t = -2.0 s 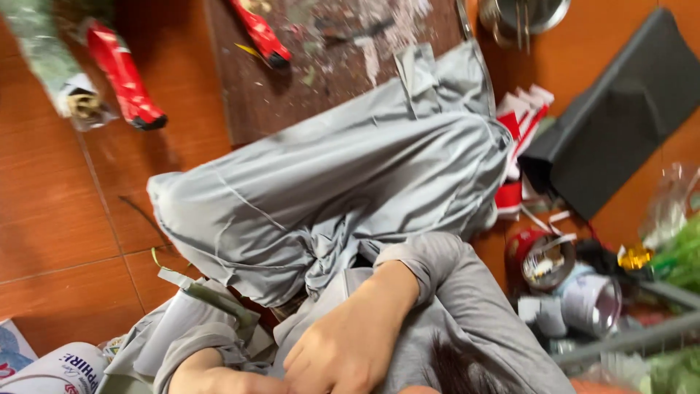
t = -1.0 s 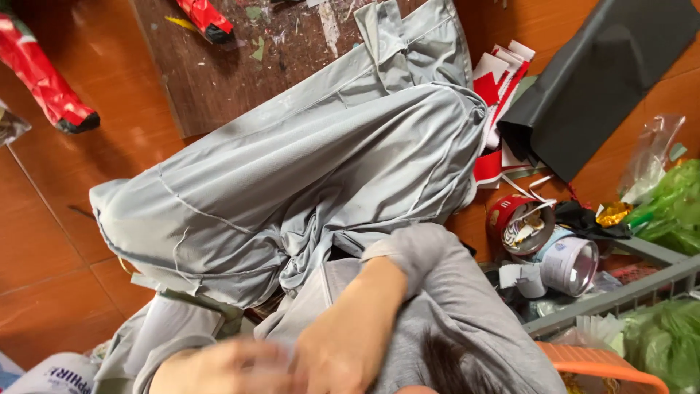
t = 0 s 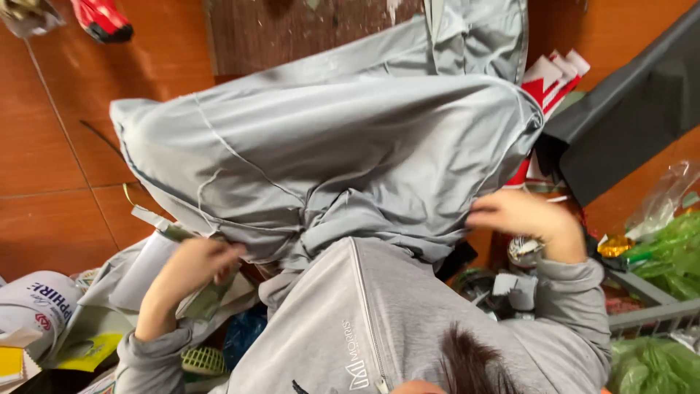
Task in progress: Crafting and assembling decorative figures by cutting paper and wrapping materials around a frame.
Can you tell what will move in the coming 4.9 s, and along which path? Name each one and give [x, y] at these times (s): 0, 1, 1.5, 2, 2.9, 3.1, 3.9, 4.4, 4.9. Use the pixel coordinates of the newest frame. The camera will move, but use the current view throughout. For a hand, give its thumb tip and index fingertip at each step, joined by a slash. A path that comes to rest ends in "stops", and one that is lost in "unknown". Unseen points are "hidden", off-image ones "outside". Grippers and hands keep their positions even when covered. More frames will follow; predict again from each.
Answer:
left hand: [247, 265]/[239, 275] [127, 199]/[132, 202] [88, 140]/[90, 147] [64, 89]/[62, 103] [334, 40]/[327, 25] [311, 68]/[298, 59] [263, 85]/[253, 85] [310, 69]/[303, 60] [278, 39]/[278, 30]
right hand: [468, 232]/[462, 220] [435, 265]/[431, 260] [442, 271]/[442, 266] [486, 166]/[478, 160] [438, 55]/[426, 57] [465, 77]/[461, 60] [308, 87]/[314, 82] [477, 41]/[483, 42] [548, 190]/[548, 192]

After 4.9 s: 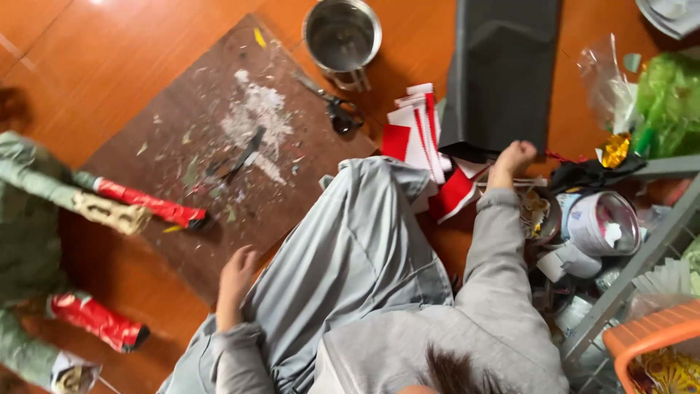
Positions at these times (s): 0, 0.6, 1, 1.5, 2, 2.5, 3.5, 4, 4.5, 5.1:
folded stack of black paper: [503, 71] [487, 59] [492, 60] [596, 17] [509, 49] [504, 51] [508, 77] stops
left hand: [255, 253]/[252, 247] [63, 273]/[102, 235] [75, 273]/[111, 233] [177, 262]/[198, 262] [172, 263]/[192, 263] [215, 255]/[219, 268] [403, 174]/[405, 175] [400, 170]/[403, 171] stops
right hand: [522, 137]/[525, 137] [511, 129]/[514, 139] [563, 77]/[581, 66] outside [433, 89]/[440, 95] [494, 91]/[491, 95] [439, 102]/[440, 104] stops

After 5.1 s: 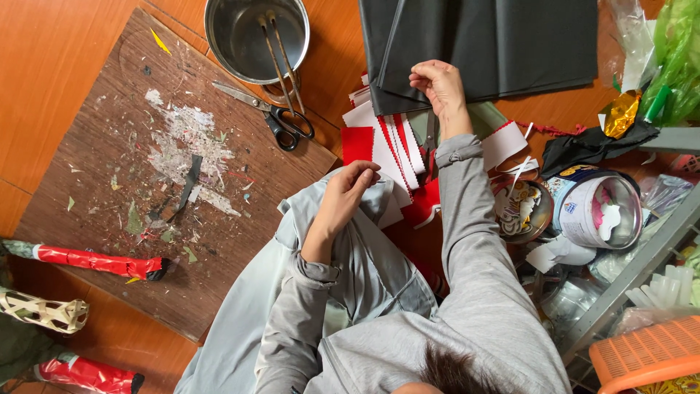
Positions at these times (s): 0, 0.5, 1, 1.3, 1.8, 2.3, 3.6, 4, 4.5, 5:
folded stack of black paper: [479, 46] [484, 48] [482, 48] [484, 49] [483, 49] [483, 50] [463, 8] [440, 9] [457, 81] [457, 81]
single black paper sheet: hidden hidden hidden hidden hidden hidden [447, 4] outside outside [517, 48]
right hand: [418, 66]/[416, 66] [389, 68]/[404, 69] [396, 69]/[405, 72] [389, 71]/[404, 75] [394, 71]/[405, 73] [396, 72]/[403, 74] [405, 68]/[418, 60] outside outside outside

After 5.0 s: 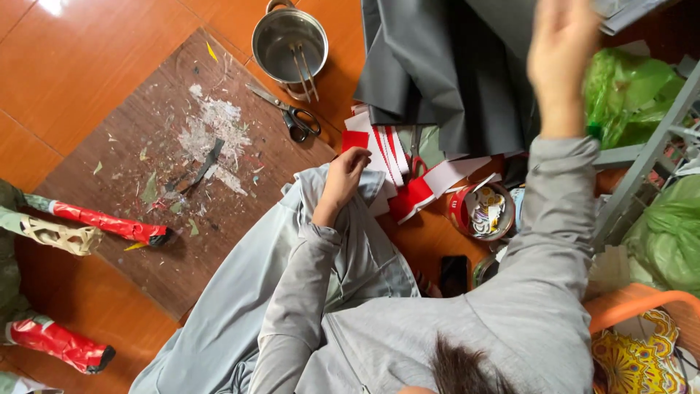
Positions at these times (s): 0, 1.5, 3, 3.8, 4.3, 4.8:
single black paper sheet: [503, 55] [534, 91] [519, 57] [514, 61] [504, 54] [489, 44]
left hand: [365, 158]/[368, 155] [367, 207]/[371, 197] [351, 195]/[355, 186] [352, 193]/[355, 182] [355, 193]/[357, 182] [215, 229]/[219, 221]
right hand: outside/[557, 11] [464, 134]/[470, 126] [531, 105]/[531, 101] [550, 75]/[562, 59] unknown

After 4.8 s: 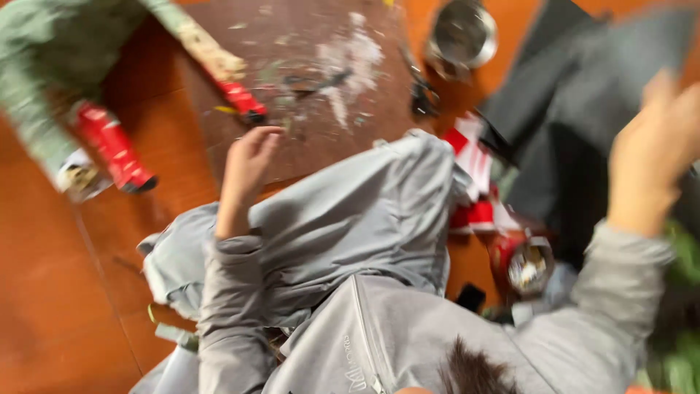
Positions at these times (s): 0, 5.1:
single black paper sheet: [607, 120] [204, 28]
left hand: [280, 137]/[286, 133] [123, 159]/[126, 157]
right hand: [631, 126]/[627, 125] outside

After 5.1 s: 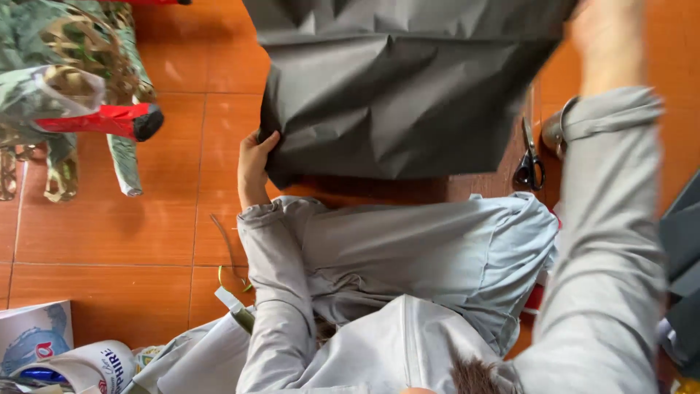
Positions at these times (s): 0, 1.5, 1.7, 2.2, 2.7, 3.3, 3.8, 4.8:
single black paper sheet: [399, 77] [394, 70] [416, 87] [402, 122] [399, 126] [420, 116] [417, 113] [383, 128]
left hand: [273, 128]/[274, 128] [231, 40]/[225, 66] [296, 104]/[286, 122] [313, 156]/[302, 168] [305, 152]/[296, 160] [335, 149]/[327, 153] [319, 152]/[308, 160] [386, 187]/[387, 157]
right hand: outside/[532, 7] [640, 69]/[646, 72] [552, 125]/[563, 130] [480, 185]/[496, 186] [486, 161]/[486, 165] [498, 163]/[503, 160] [501, 154]/[499, 151] [479, 138]/[488, 132]

